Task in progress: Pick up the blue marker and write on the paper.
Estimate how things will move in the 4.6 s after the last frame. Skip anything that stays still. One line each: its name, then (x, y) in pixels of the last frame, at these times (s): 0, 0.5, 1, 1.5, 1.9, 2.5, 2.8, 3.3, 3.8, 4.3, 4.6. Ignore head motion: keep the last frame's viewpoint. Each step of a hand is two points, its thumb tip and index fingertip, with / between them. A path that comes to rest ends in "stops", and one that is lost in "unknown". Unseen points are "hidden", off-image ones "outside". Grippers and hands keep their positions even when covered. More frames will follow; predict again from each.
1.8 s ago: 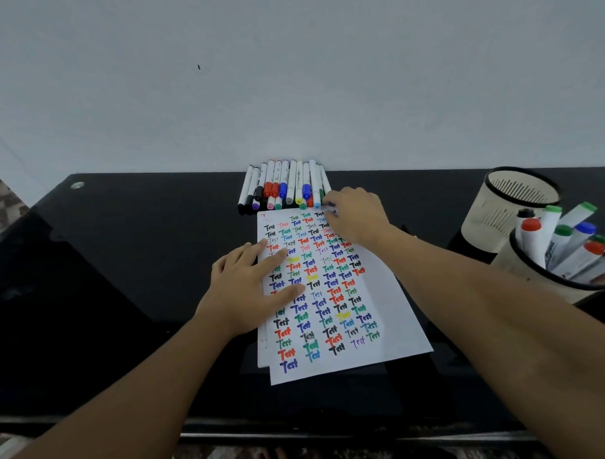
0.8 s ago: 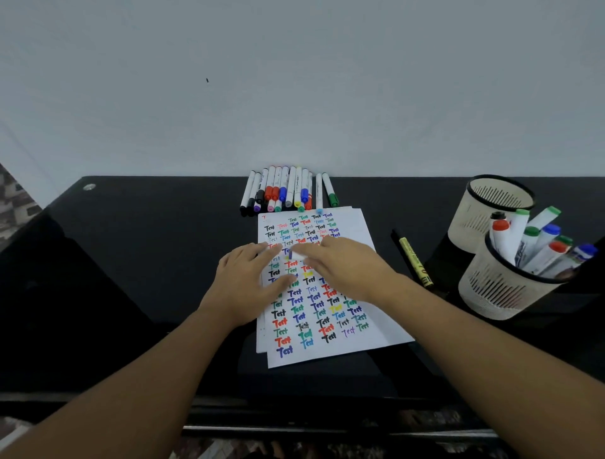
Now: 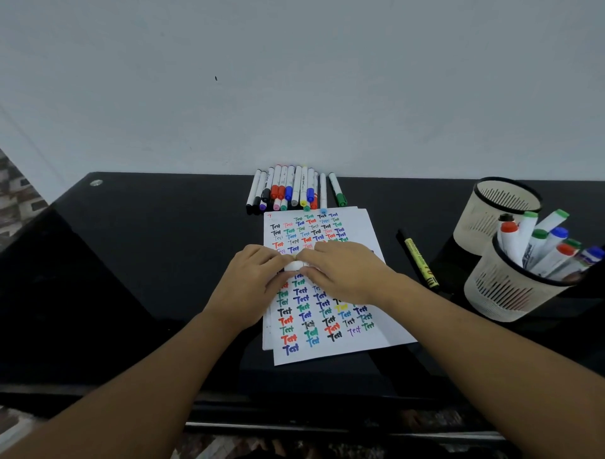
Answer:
white marker with dark blue end: (304, 265) (323, 254) (367, 273) (403, 270) (405, 271) (402, 265) (399, 266) (403, 265) (405, 271) (369, 272) (342, 258)
left hand: (290, 273)/(289, 259) (289, 272)/(285, 261) (316, 293)/(318, 256) (320, 295)/(311, 258) (319, 294)/(311, 257) (319, 294)/(311, 257) (319, 294)/(311, 257) (319, 294)/(311, 257) (302, 272)/(290, 232) (282, 263)/(284, 252) (283, 262)/(283, 248)
right hand: (302, 265)/(298, 258) (323, 254)/(310, 229) (366, 273)/(367, 257) (371, 266)/(373, 266) (371, 267)/(370, 269) (371, 265)/(370, 270) (368, 266)/(369, 270) (374, 264)/(375, 271) (377, 261)/(375, 258) (374, 254)/(361, 241) (339, 260)/(338, 242)

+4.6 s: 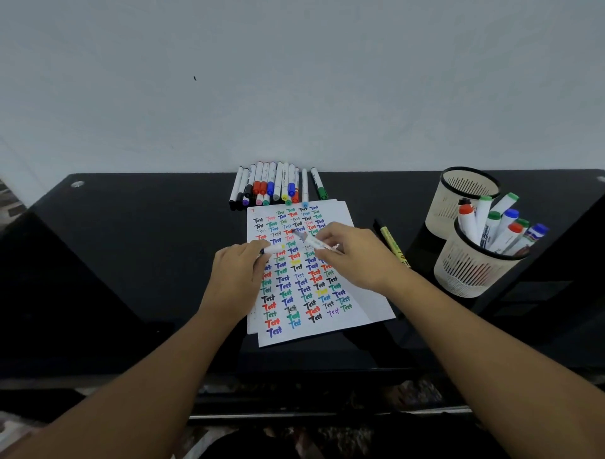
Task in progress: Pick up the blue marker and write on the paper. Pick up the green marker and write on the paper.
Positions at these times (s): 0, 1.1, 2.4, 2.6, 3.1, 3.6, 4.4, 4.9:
white marker with dark blue end: (320, 245) (307, 252) hidden hidden hidden hidden hidden (379, 236)
white cap of dark blue marker: (272, 249) (284, 255) hidden hidden hidden hidden hidden hidden
white marker with green end: (319, 183) (319, 183) (319, 183) (319, 183) (319, 183) (319, 183) (314, 181) (308, 216)
green marker cap: (322, 193) (322, 193) (322, 193) (322, 193) (322, 193) (322, 193) (309, 207) (301, 215)
left hand: (265, 252)/(265, 240) (274, 263)/(278, 248) (290, 267)/(270, 241) stops
right hand: (318, 248)/(317, 232) (310, 255)/(301, 246) (342, 227)/(338, 193) (359, 231)/(352, 200) (375, 238)/(371, 215) (348, 217)/(341, 202) (325, 179)/(326, 176) (305, 223)/(296, 207)

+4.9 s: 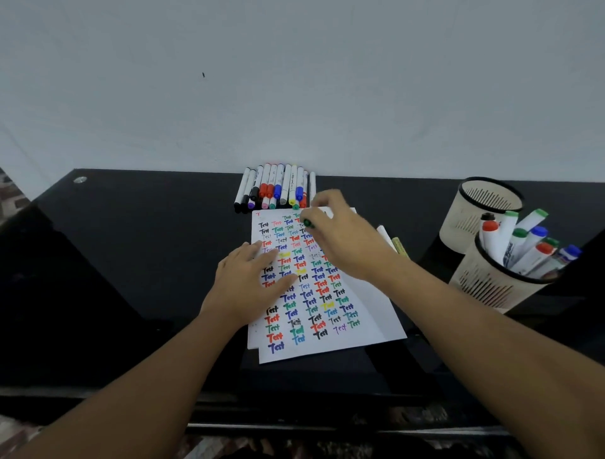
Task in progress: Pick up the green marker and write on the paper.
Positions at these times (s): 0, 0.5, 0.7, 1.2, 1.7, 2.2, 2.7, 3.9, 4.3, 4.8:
white marker with green end: (317, 224) (309, 259) (308, 263) (299, 263) (301, 267) (340, 235) (386, 253) (380, 266) stops
green marker cap: (308, 222) (295, 259) (289, 264) (285, 265) (286, 269) (281, 266) stops
left hand: (294, 274)/(275, 246) (286, 273)/(283, 248) (278, 272)/(280, 257) (282, 273)/(281, 258) (285, 274)/(280, 263) (287, 274)/(286, 243) (304, 292)/(303, 260) stops
right hand: (313, 231)/(303, 214) (296, 259)/(293, 253) (293, 269)/(295, 261) (295, 264)/(292, 259) (292, 267)/(292, 262) (345, 241)/(324, 238) (365, 251)/(355, 253) (357, 265)/(356, 271) stops

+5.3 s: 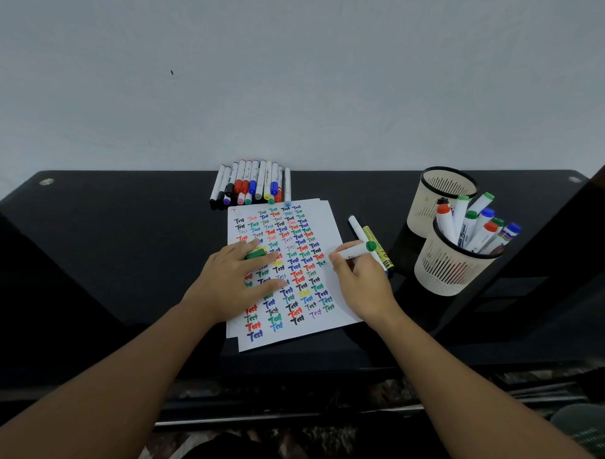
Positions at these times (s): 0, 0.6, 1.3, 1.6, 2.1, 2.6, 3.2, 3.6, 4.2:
white marker with green end: (354, 251) (352, 251) (357, 252) (344, 263) (339, 260) (306, 256) (303, 257) (300, 262) (317, 256)
green marker cap: (255, 254) (255, 254) (254, 255) (254, 255) (266, 256) (272, 258) (273, 259) (278, 261) (303, 246)
left hand: (280, 280)/(276, 252) (280, 280)/(276, 253) (275, 273)/(271, 235) (257, 258)/(248, 240) (264, 261)/(264, 245) (267, 263)/(267, 247) (269, 265)/(271, 249) (275, 269)/(271, 235) (285, 275)/(271, 248)
right hand: (335, 251)/(333, 258) (336, 252)/(334, 259) (338, 249)/(337, 250) (333, 263)/(326, 245) (331, 251)/(329, 235) (314, 256)/(305, 244) (309, 258)/(299, 245) (296, 262)/(287, 237) (310, 257)/(294, 229)

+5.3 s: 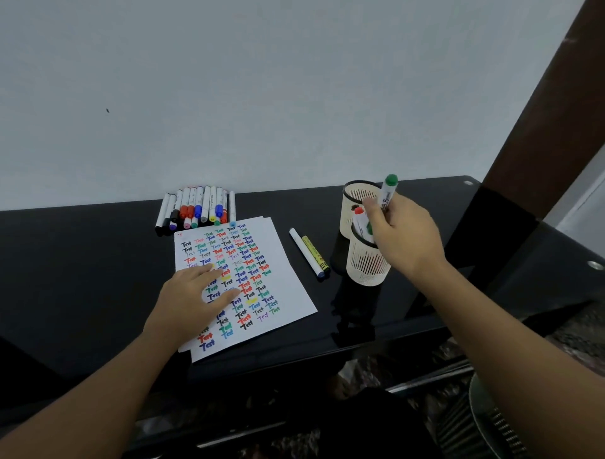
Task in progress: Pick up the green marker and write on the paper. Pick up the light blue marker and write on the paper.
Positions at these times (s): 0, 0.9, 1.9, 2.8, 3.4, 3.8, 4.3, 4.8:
white marker with green end: (386, 195) (372, 218) (364, 223) stops
green marker cap: (391, 181) (373, 209) (364, 211) stops
white marker with light blue end: (233, 207) (233, 207) (233, 207) (236, 221) (215, 266) (218, 269) (232, 259) (273, 254)
white cap of light blue marker: hidden hidden hidden (230, 222) (207, 267) (205, 271) (203, 270) hidden
left hand: (235, 292)/(220, 272) (236, 291)/(220, 271) (211, 278)/(198, 254) (210, 276)/(197, 254) (203, 275)/(197, 251) (200, 277)/(201, 265) (200, 277)/(198, 268) (228, 293)/(227, 255)
right hand: (371, 196)/(380, 223) (368, 226)/(371, 207) (238, 235)/(230, 224) (231, 224)/(229, 215) (215, 266)/(208, 257) (214, 269)/(217, 267) (224, 260)/(217, 245) (265, 266)/(268, 251)

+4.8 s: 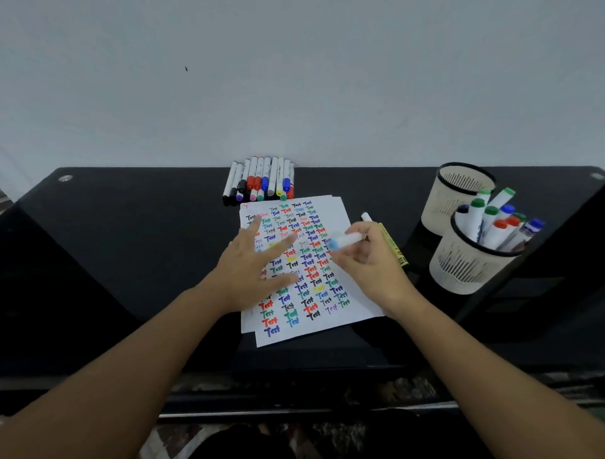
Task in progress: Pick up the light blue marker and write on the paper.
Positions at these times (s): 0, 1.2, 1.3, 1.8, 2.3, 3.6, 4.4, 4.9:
white marker with light blue end: (347, 240) (379, 255) (378, 254) (378, 253) (381, 254) (380, 253) (369, 270) (334, 253)
left hand: (294, 277)/(295, 236) (294, 277)/(291, 248) (294, 277)/(291, 248) (294, 278)/(290, 249) (294, 277)/(290, 249) (294, 277)/(290, 249) (271, 254)/(264, 229) (262, 252)/(265, 238)
right hand: (337, 254)/(342, 237) (348, 255)/(349, 257) (347, 255)/(348, 257) (348, 254)/(348, 257) (352, 255)/(351, 259) (353, 253)/(354, 262) (348, 256)/(342, 250) (324, 235)/(330, 208)

